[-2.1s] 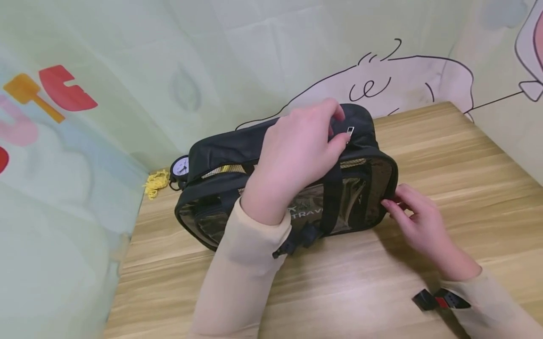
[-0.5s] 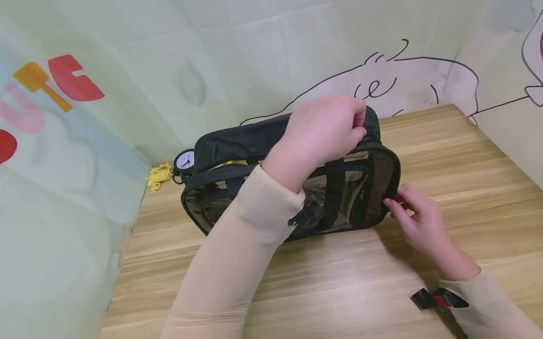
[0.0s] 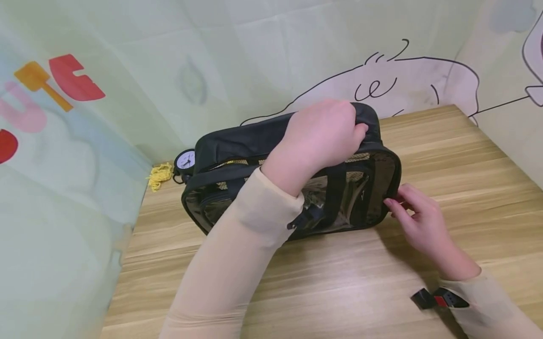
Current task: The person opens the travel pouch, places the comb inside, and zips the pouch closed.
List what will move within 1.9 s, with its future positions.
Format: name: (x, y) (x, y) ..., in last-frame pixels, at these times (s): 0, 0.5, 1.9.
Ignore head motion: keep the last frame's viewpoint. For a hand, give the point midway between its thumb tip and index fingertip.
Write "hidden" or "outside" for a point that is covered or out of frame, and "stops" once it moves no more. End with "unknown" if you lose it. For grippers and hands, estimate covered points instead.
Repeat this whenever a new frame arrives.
left hand: (342, 137) (338, 139) (326, 130)

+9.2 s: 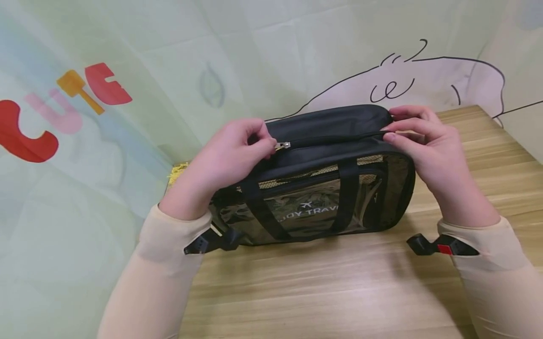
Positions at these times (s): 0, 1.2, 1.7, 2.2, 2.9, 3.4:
left hand: (262, 149) (229, 150) (215, 155) (206, 161) (191, 174) (186, 180)

